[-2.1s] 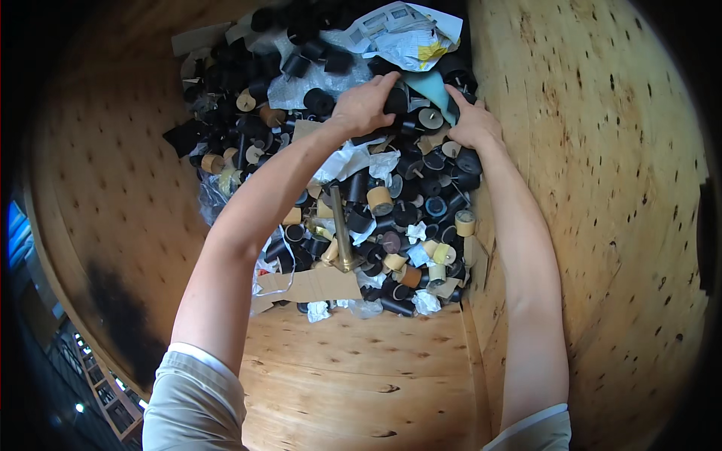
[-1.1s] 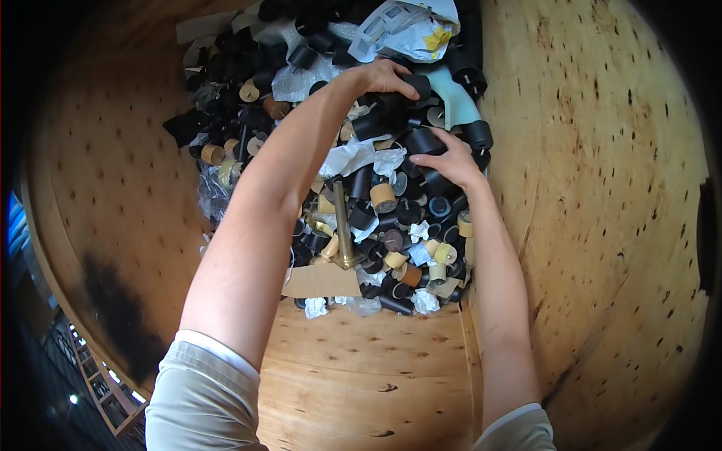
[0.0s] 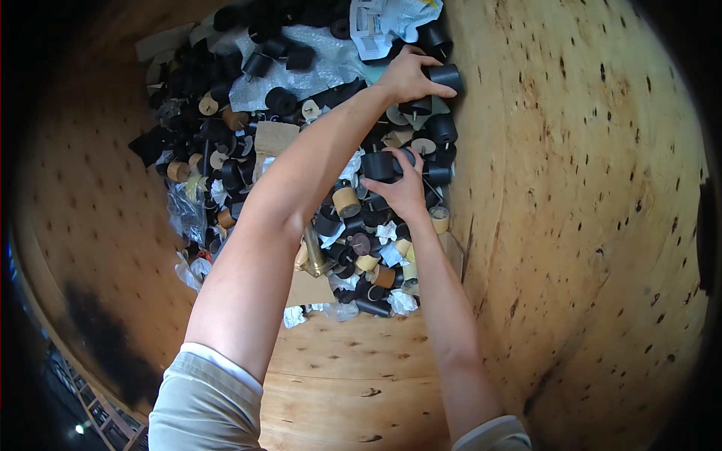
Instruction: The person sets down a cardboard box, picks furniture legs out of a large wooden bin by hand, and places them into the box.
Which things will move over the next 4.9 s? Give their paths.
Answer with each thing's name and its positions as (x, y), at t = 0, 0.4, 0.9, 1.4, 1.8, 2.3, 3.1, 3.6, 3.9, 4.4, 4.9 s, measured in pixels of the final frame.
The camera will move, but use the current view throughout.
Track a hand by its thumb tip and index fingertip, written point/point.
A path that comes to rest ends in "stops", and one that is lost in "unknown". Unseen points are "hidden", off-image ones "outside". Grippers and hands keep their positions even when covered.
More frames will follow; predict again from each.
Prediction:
bunch of black cylindrical furniture legs: (434, 86) (444, 168) (441, 146) (435, 147) (441, 157) (430, 179) (346, 254) outside outside hidden hidden
bunch of black cylindrical furniture legs: (386, 165) (394, 253) (419, 268) (448, 209) (447, 199) (441, 199) (366, 266) outside outside hidden hidden
left hand: (451, 99)/(439, 65) (434, 186)/(445, 156) (430, 157)/(446, 135) (437, 150)/(430, 127) (441, 157)/(444, 142) (434, 164)/(439, 164) (342, 257)/(352, 226) outside outside outside (262, 335)/(260, 320)
right hand: (366, 184)/(388, 151) (379, 267)/(399, 241) (405, 279)/(422, 255) (449, 202)/(455, 192) (457, 191)/(457, 184) (459, 172)/(443, 175) (366, 234)/(362, 218) outside outside outside (390, 430)/(392, 414)

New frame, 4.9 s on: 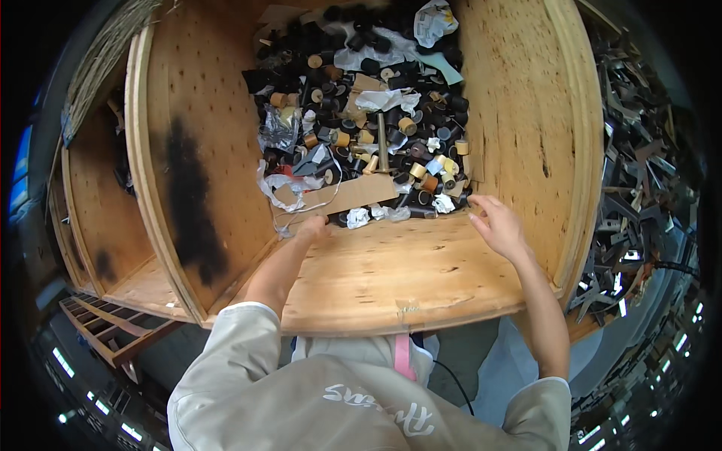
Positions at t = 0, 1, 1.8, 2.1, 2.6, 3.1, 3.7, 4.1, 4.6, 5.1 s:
bunch of black cylindrical furniture legs: hidden (324, 201) (325, 175) (326, 141) (325, 116) (327, 142) (368, 72) (384, 86) (414, 95) (384, 120)
bunch of black cylindrical furniture legs: hidden hidden hidden (445, 128) (452, 114) (459, 135) (445, 109) (458, 115) (458, 105) (441, 115)
brown cardboard strip: (344, 196) (286, 184) (307, 200) stops
left hand: (329, 234)/(326, 225) (318, 224)/(317, 211) (330, 162)/(333, 164) (334, 141)/(325, 136) (329, 119)/(321, 107) (327, 148)/(331, 140) (376, 74)/(367, 60) (393, 90)/(393, 78) (412, 111)/(413, 93) (386, 135)/(386, 113)
right hand: (474, 216)/(472, 198) (409, 179)/(427, 173) (444, 160)/(447, 158) (437, 135)/(449, 122) (448, 123)/(452, 108) (447, 133)/(449, 120) (449, 118)/(453, 92) (451, 114)/(453, 100) (454, 106)/(465, 98) (438, 107)/(445, 100)

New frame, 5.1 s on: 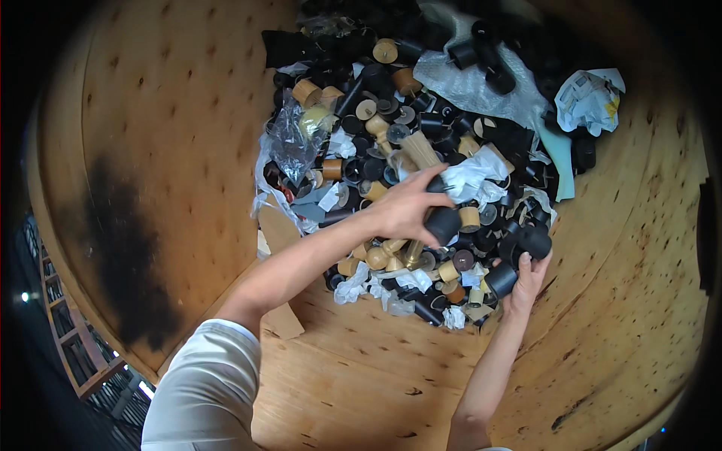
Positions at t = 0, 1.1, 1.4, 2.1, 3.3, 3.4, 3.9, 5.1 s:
bunch of black cylindrical furniture legs: (441, 214) (273, 225) (266, 205) (279, 222) outside hidden hidden hidden
bunch of black cylindrical furniture legs: (519, 257) hidden hidden (368, 133) outside hidden hidden hidden
left hand: (432, 241)/(449, 206) (257, 222)/(285, 199) (230, 207)/(281, 184) (240, 220)/(283, 207) outside outside (259, 397)/(262, 388) (62, 212)/(45, 181)
right hand: (523, 250)/(537, 233) (352, 95)/(358, 75) (356, 96)/(362, 72) (360, 125)/(372, 103) outside (358, 422)/(363, 418) (398, 442)/(406, 441) (464, 81)/(475, 51)

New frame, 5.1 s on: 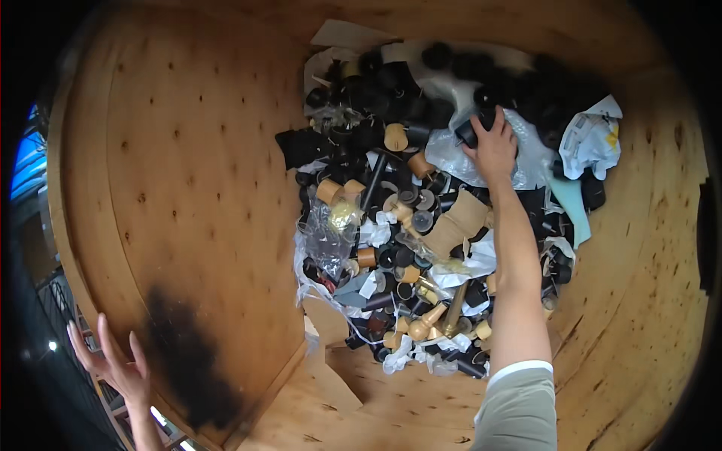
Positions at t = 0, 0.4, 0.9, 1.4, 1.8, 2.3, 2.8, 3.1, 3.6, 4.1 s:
bunch of black cylindrical furniture legs: (412, 107) (412, 107) (427, 123) (426, 136) (427, 139) (421, 117) (443, 137) (421, 183) outside outside
bunch of black cylindrical furniture legs: (474, 127) (467, 138) (486, 154) (489, 121) (492, 133) (486, 125) (468, 144) (448, 198) outside outside
left hand: (128, 335)/(105, 313) (421, 131)/(409, 95) (423, 159)/(431, 120) (413, 168)/(439, 136) (426, 169)/(422, 124) (437, 112)/(404, 92) (456, 137)/(437, 112) (418, 188)/(406, 156) outside outside
right hand: (468, 151)/(473, 117) (470, 157)/(468, 125) (471, 149)/(487, 127) (469, 113)/(490, 89) (480, 110)/(485, 100) (471, 104)/(483, 97) (454, 130)/(464, 120) (431, 192)/(458, 163) outside outside

